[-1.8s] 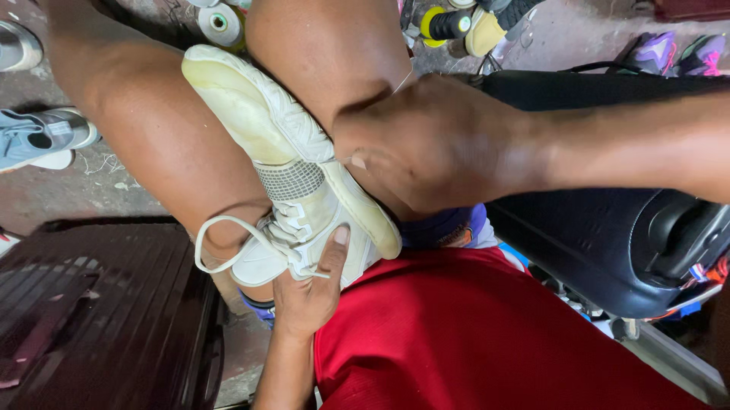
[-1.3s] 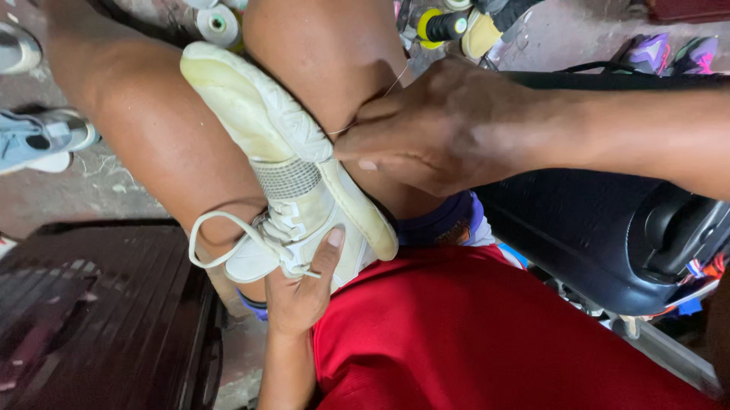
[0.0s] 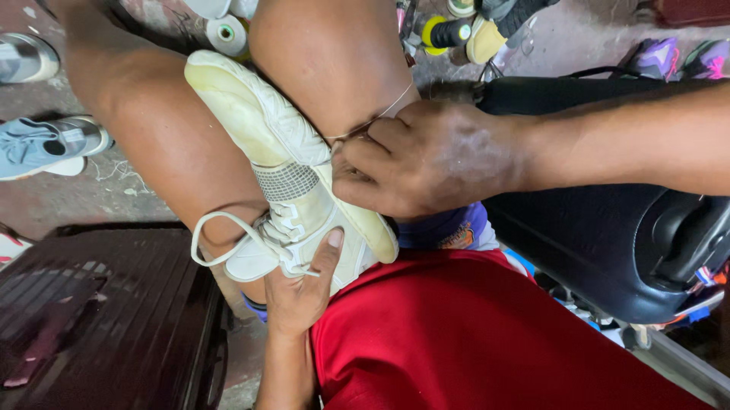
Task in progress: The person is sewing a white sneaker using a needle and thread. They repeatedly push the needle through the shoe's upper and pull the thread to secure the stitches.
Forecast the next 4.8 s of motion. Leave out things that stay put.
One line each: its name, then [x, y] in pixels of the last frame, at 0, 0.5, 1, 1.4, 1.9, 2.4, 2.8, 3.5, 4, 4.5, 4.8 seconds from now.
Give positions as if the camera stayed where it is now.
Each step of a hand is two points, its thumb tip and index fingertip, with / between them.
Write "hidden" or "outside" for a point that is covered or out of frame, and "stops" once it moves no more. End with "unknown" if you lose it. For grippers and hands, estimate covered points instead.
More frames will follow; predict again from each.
white sneaker: [292, 184] [290, 179] [291, 179] [332, 165] [340, 153] [297, 167] [280, 174] [280, 180] [281, 181] [275, 185] [277, 179]
wooden-handled stitching awl: hidden hidden hidden [430, 135] [440, 122] [387, 138] [383, 134] [361, 123] [352, 123] hidden hidden
white sewing thread: [388, 108] [388, 108] [297, 224] [231, 309] [283, 285] [345, 129] hidden hidden hidden [368, 92] [377, 89]
left hand: [335, 234]/[333, 211] [338, 233]/[330, 214] [341, 249]/[335, 227] [199, 320]/[204, 311] [297, 265]/[281, 259] [297, 276]/[309, 275] [297, 241]/[295, 233] [297, 234]/[292, 212] [291, 232]/[291, 208] [293, 237]/[279, 219] [293, 232]/[279, 218]
right hand: [367, 173]/[370, 164] [353, 177]/[345, 162] [350, 171]/[342, 154] [392, 138]/[391, 131] [402, 124]/[405, 119] [359, 153]/[358, 137] [359, 159]/[358, 148] [352, 163]/[348, 148] [352, 163]/[342, 150] [358, 178]/[344, 150] [347, 170]/[343, 148]

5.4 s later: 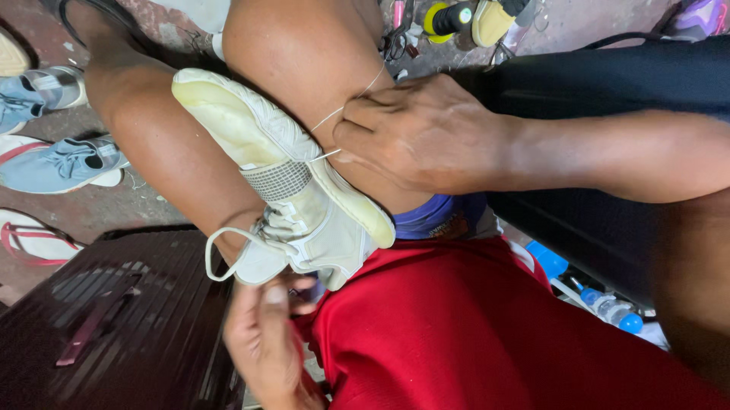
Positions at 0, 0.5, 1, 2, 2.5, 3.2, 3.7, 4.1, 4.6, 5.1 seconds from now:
white sneaker: [284, 182] [314, 181] [299, 181] [293, 146] [304, 179] [301, 188] [305, 187] [302, 176] [302, 159] [301, 183]
wooden-handled stitching awl: hidden [385, 167] [375, 155] [396, 133] [366, 106] [404, 86] [375, 160] [436, 151] [438, 29] [416, 79]
white sewing thread: [333, 118] [366, 116] [359, 111] [366, 139] [338, 120] [353, 113] [340, 152] [384, 180] [389, 124] [358, 124]
left hand: [269, 286]/[269, 261] [333, 166]/[275, 139] [316, 164]/[257, 144] [359, 163]/[343, 165] [248, 196]/[222, 186] [258, 206]/[223, 160] [292, 205]/[237, 156] [395, 195]/[327, 124] [415, 193]/[316, 116] [385, 195]/[252, 123]
right hand: [347, 167]/[350, 139] [366, 157]/[366, 172] [420, 166]/[408, 151] [428, 148]/[426, 128] [373, 122]/[365, 92] [412, 80]/[417, 70] [375, 149]/[365, 118] [405, 171]/[402, 155] [400, 110]/[397, 88] [465, 91]/[453, 69]

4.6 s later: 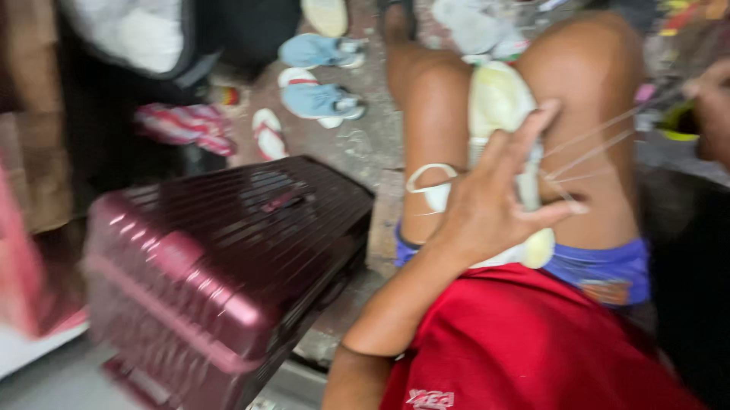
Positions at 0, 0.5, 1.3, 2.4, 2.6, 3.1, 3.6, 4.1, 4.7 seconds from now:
white sneaker: [502, 142] [498, 154] [481, 151] [475, 161] [474, 157] [478, 156] [455, 163] [450, 167] [447, 163]
wooden-handled stitching awl: [682, 91] [635, 124] [568, 172] [538, 172] [534, 166] [531, 165] [566, 199] [517, 165] [510, 149]
white sewing thread: [587, 150] [561, 138] [541, 148] [582, 132] [409, 230] [415, 230] [547, 134] [576, 131] [556, 114]
left hand: [580, 216]/[540, 111] [552, 203]/[500, 92] [411, 214]/[404, 210] [412, 215]/[405, 216] [382, 252]/[371, 271] [391, 252]/[381, 241] [442, 202]/[430, 177] [413, 212]/[416, 219] [439, 209]/[436, 194]
right hand: [599, 148]/[607, 129] [675, 162]/[671, 138] [515, 197]/[543, 128] [482, 190]/[513, 127] [479, 192]/[508, 129] [481, 185]/[513, 118] [531, 223]/[559, 126] [517, 176]/[533, 167] [474, 150]/[493, 152]

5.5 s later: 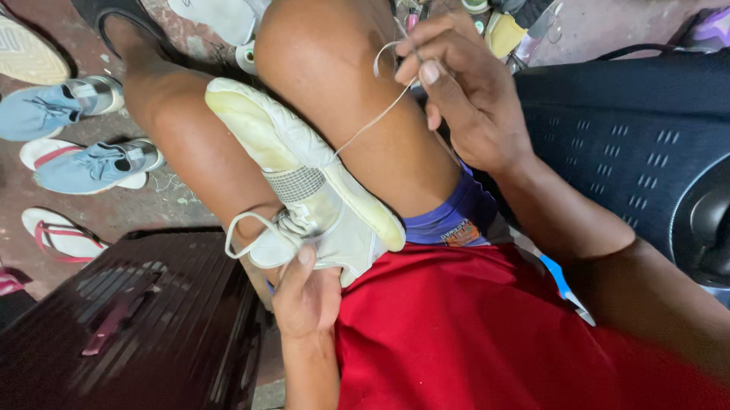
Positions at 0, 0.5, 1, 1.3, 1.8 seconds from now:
white sneaker: [301, 187] [301, 186] [299, 184] [300, 182] [314, 178]
wooden-handled stitching awl: [415, 51] [339, 165] [330, 159] [328, 157] hidden
white sewing thread: [374, 120] [379, 104] stops
left hand: [305, 252]/[307, 204] [310, 228]/[303, 186] [309, 228]/[307, 188] [315, 235]/[311, 194] [345, 235]/[335, 194]
right hand: [423, 69]/[403, 68] [372, 170]/[345, 158] [367, 169]/[339, 153] [366, 176]/[336, 153] [384, 188]/[352, 158]

